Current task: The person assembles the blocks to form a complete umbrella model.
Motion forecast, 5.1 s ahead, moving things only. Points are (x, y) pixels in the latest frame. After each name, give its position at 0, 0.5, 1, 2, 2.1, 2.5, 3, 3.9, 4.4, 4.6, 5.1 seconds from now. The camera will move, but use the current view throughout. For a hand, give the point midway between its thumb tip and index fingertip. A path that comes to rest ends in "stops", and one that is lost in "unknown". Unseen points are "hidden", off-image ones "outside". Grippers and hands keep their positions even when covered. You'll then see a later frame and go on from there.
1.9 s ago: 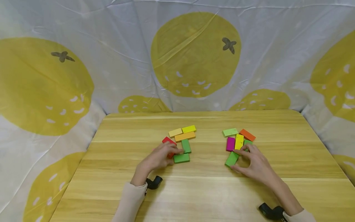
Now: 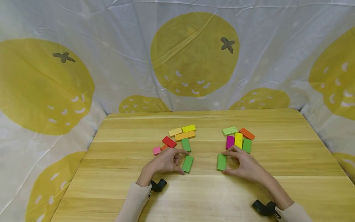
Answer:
green rectangular block: (187, 163) (191, 163) (194, 162) (200, 153) (201, 151) (203, 147) stops
green rectangular block: (221, 162) (218, 161) (217, 160) (213, 164) (212, 164) (207, 164) (206, 162) stops
left hand: (184, 166) (188, 165) (190, 163) (196, 154) (197, 152) (200, 148) (200, 146) stops
right hand: (218, 164) (215, 163) (215, 162) (210, 165) (209, 166) (204, 166) (203, 164) stops

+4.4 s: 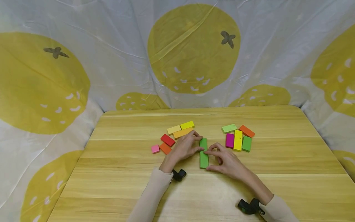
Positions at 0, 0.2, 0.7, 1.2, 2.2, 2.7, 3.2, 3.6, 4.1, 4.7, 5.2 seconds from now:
green rectangular block: (246, 144) (246, 144) (246, 144) (246, 144) (247, 143) (246, 141) (247, 142) (247, 142) (244, 143) (217, 159) (213, 169)
left hand: (200, 144) (200, 144) (200, 144) (201, 148) (206, 156) (206, 152) (205, 151) stops
right hand: (201, 162) (201, 162) (201, 162) (216, 150) (242, 144) (241, 141) (242, 144) (243, 144) (240, 145) (212, 161) (208, 172)

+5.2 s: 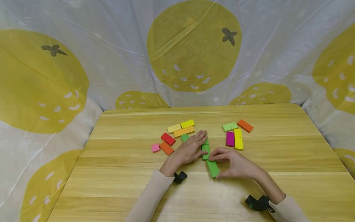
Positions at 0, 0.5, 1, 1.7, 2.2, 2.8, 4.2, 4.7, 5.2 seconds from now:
green rectangular block: (206, 152) (206, 152) (206, 152) (206, 152) (206, 152) (206, 152) (206, 160) stops
green rectangular block: (213, 168) (211, 172) (208, 170) (207, 170) (207, 170) (207, 170) (207, 178) (207, 180) (207, 181)
long yellow block: (239, 139) (239, 139) (239, 139) (239, 139) (239, 139) (238, 139) (227, 131) (214, 135) (216, 137)
right hand: (208, 171) (205, 175) (204, 174) (204, 175) (210, 161) (234, 136) (225, 132) (212, 135) (214, 137)

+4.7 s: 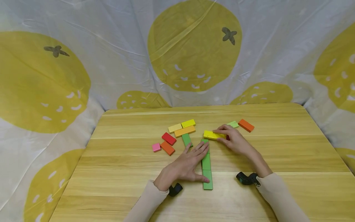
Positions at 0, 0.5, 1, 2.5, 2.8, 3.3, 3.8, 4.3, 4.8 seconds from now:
long light orange block: (185, 131) (185, 131) (185, 131) (185, 131) (185, 131) (186, 130) (185, 131) (191, 128) (201, 133)
right hand: (212, 135) (215, 136) (212, 136) (208, 137) (202, 148) (201, 156) (202, 156) unknown

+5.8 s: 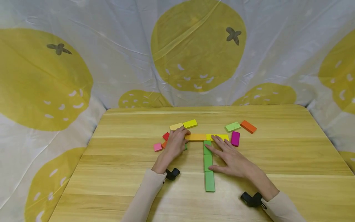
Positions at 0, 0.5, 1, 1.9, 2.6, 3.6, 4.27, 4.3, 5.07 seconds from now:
green rectangular block: (207, 147) (207, 147) (207, 147) (207, 147) hidden hidden (209, 155) stops
green rectangular block: (210, 181) (210, 181) (210, 181) (210, 181) hidden hidden (210, 189) stops
left hand: (186, 138) (187, 138) (195, 140) (211, 156) unknown

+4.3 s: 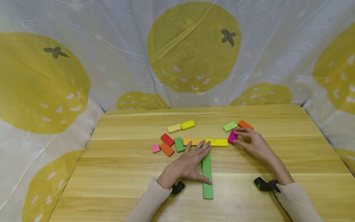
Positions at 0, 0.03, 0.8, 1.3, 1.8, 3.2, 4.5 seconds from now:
dark orange block: (246, 125) (246, 125) (246, 125) (246, 125) (246, 125) (246, 125) (256, 126)
right hand: (231, 137) (232, 137) (230, 126) (235, 124) (233, 125) (228, 126) (250, 125)

